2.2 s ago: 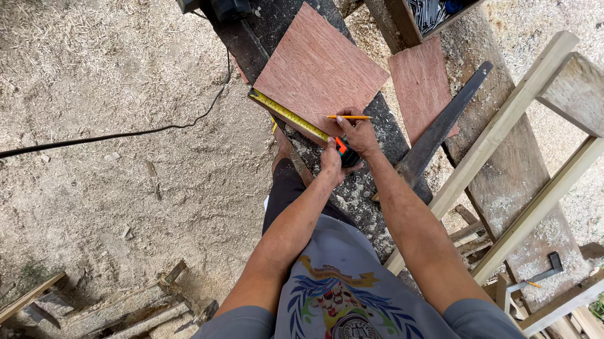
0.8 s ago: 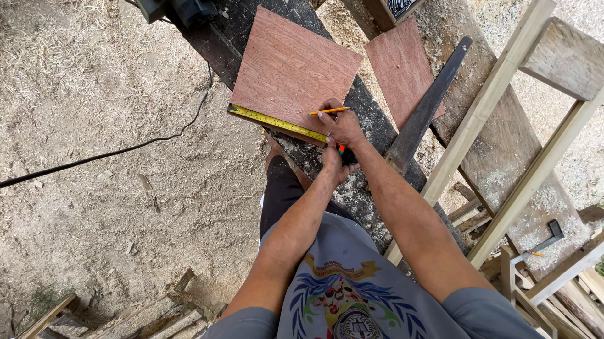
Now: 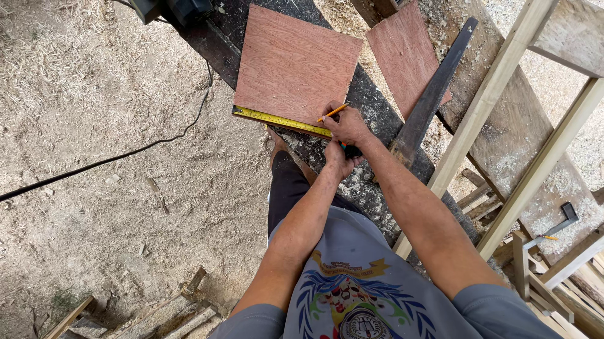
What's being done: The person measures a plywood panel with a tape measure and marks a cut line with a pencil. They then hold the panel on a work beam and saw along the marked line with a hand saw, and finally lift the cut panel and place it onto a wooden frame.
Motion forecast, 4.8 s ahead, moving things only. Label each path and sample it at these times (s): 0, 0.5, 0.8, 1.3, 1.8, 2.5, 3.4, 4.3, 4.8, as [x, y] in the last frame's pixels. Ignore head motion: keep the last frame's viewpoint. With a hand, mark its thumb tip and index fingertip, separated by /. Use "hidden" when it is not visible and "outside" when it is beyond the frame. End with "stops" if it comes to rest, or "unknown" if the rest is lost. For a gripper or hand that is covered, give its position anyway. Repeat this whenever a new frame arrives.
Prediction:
orange pencil: [332, 113] [331, 115] [332, 114] [333, 116] [333, 116] [329, 115] [327, 115] [327, 115] [358, 106]
left hand: [335, 127]/[354, 130] [338, 128]/[355, 130] [338, 129]/[355, 131] [340, 130]/[355, 130] [339, 132]/[354, 131] [340, 130]/[352, 131] [340, 131]/[352, 132] [339, 130]/[354, 129] [321, 130]/[342, 136]
right hand: [314, 114]/[319, 111] [313, 118]/[319, 112] [312, 116]/[318, 111] [316, 119]/[321, 113] [317, 119]/[322, 113] [307, 115]/[314, 110] [309, 117]/[313, 112] [310, 116]/[317, 111] [340, 99]/[344, 100]

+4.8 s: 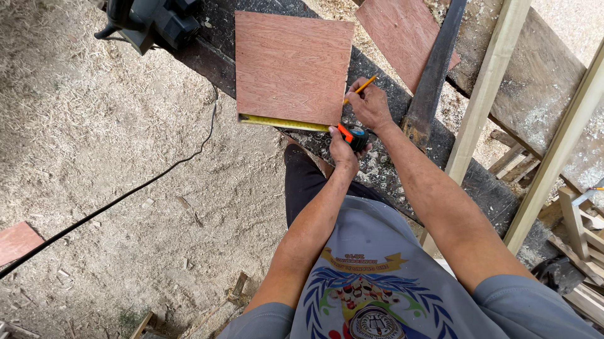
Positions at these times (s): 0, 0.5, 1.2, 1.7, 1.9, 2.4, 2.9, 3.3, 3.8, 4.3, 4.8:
square reddish plywood panel: [292, 70] [292, 70] [292, 70] [292, 70] [292, 70] [327, 102] stops
orange and black tape measure: [353, 137] [353, 123] outside outside hidden hidden hidden hidden hidden hidden hidden
orange pencil: [361, 89] [370, 118] outside [416, 127] [402, 144] [383, 198] [311, 186] [313, 165] stops
hand saw with wooden handle: [432, 75] [432, 75] [432, 75] [430, 86] [423, 98] [394, 135] [325, 119] stops
left hand: [328, 121]/[351, 123] [344, 101]/[357, 108] [313, 62]/[296, 35] [338, 99]/[347, 61] [345, 103]/[353, 68] [333, 121]/[340, 96] [334, 124]/[348, 96] stops
right hand: [341, 87]/[344, 87] [352, 144]/[352, 115] outside [396, 116]/[432, 119] [394, 139]/[428, 137] [384, 178]/[367, 187] [311, 168]/[298, 176] [313, 159]/[309, 157] stops

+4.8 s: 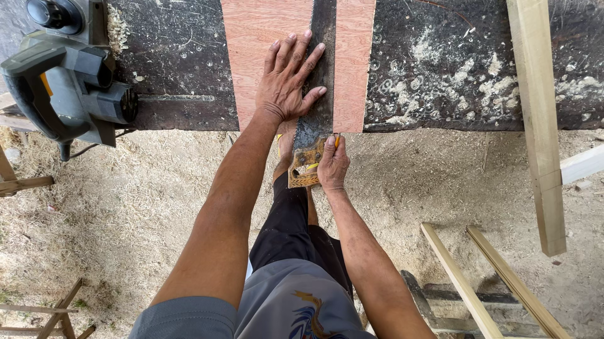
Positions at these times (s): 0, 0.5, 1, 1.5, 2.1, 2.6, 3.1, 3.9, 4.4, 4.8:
square reddish plywood panel: [299, 62] [299, 62] [299, 62] [299, 62] [299, 62] [299, 62] [299, 62] [299, 62] [292, 62] [271, 64]
orange pencil: [338, 141] [337, 141] [337, 141] [337, 141] [365, 117] [346, 33] [346, 60] [375, 142] [366, 157] [454, 139]
hand saw with wooden handle: [319, 89] [319, 89] [319, 89] [319, 89] [319, 89] [319, 89] [319, 89] [319, 89] [326, 81] [359, 28]
left hand: [330, 88]/[323, 42] [328, 89]/[322, 43] [328, 89]/[322, 43] [327, 89]/[321, 44] [328, 90]/[322, 43] [329, 90]/[324, 44] [328, 91]/[322, 45] [325, 87]/[320, 41] [322, 72]/[301, 32] [300, 66]/[266, 37]
right hand: [330, 134]/[327, 139] [331, 133]/[327, 139] [330, 133]/[326, 139] [331, 133]/[327, 141] [361, 112]/[359, 99] [336, 29]/[344, 0] [338, 60]/[341, 33] [364, 136]/[359, 134] [349, 167]/[350, 165] [429, 157]/[429, 141]

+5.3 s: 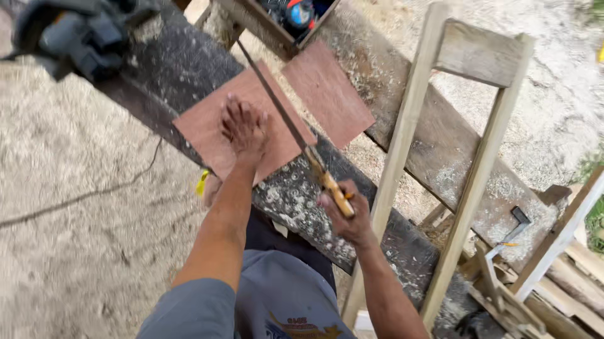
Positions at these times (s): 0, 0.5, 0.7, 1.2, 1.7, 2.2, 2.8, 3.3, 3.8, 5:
square reddish plywood panel: [244, 127] [267, 126] [269, 130] [286, 136] [286, 138] [285, 139] [285, 139] [285, 139] [283, 145] [282, 137]
orange pencil: [348, 196] [362, 164] [367, 151] [375, 155] hidden hidden hidden hidden [376, 152] [364, 134]
hand saw with wooden handle: [293, 130] [300, 109] [301, 104] [308, 112] [313, 115] [311, 115] [324, 127] [321, 124] [313, 114] [305, 103]
left hand: [265, 112]/[242, 95] [276, 106]/[261, 91] [268, 93]/[249, 76] [278, 98]/[270, 87] [274, 90]/[270, 88] [273, 93]/[270, 91] [273, 96]/[271, 92] [272, 98]/[272, 93] [275, 102]/[276, 92] [316, 144]/[270, 94]
right hand: [322, 194]/[328, 189] [346, 156]/[345, 139] [349, 150]/[346, 133] [357, 153]/[352, 138] [361, 154]/[357, 139] [359, 152]/[355, 137] [376, 168]/[371, 151] [372, 166]/[368, 150] [355, 149]/[351, 134] [346, 135]/[342, 124]

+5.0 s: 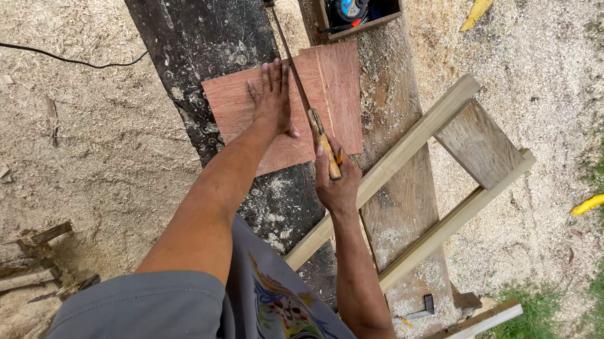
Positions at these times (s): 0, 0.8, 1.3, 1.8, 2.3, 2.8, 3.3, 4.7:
hand saw with wooden handle: [304, 94] [315, 141] [320, 156] [321, 161] [317, 159] [317, 153] [317, 149] [321, 167]
right hand: [322, 148]/[326, 135] [337, 206]/[343, 188] [339, 217]/[344, 197] [342, 220]/[348, 202] [339, 218]/[345, 201] [337, 207]/[342, 191] [337, 206]/[343, 190] [342, 227]/[347, 210]

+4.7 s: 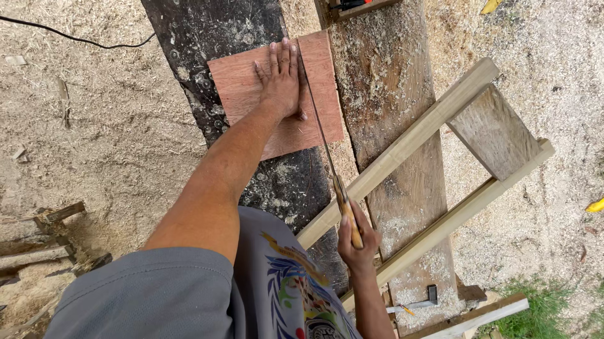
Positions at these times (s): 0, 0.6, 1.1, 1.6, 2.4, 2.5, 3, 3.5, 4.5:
square reddish plywood panel: [277, 95] [277, 95] [277, 95] [277, 95] [277, 95] [277, 95] [277, 95] [277, 95] [265, 65]
orange pencil: hidden hidden hidden hidden [336, 154] [336, 156] [337, 171] [339, 163] [328, 139]
hand saw with wooden handle: [328, 153] [328, 156] [329, 163] [329, 174] [310, 97] [317, 120] [312, 110] [313, 107] [304, 86]
left hand: [304, 119]/[289, 53] [288, 97]/[291, 46] [283, 92]/[291, 47] [283, 88]/[289, 42] [275, 87]/[290, 37] [279, 92]/[289, 41] [278, 92]/[288, 42] [278, 93]/[287, 40] [284, 81]/[287, 28]
right hand: [348, 214]/[354, 197] [347, 216]/[354, 200] [350, 223]/[355, 207] [346, 231]/[353, 211] [319, 150]/[327, 134] [329, 179]/[337, 164] [325, 164]/[332, 150] [323, 155]/[329, 142] [313, 130]/[321, 117]

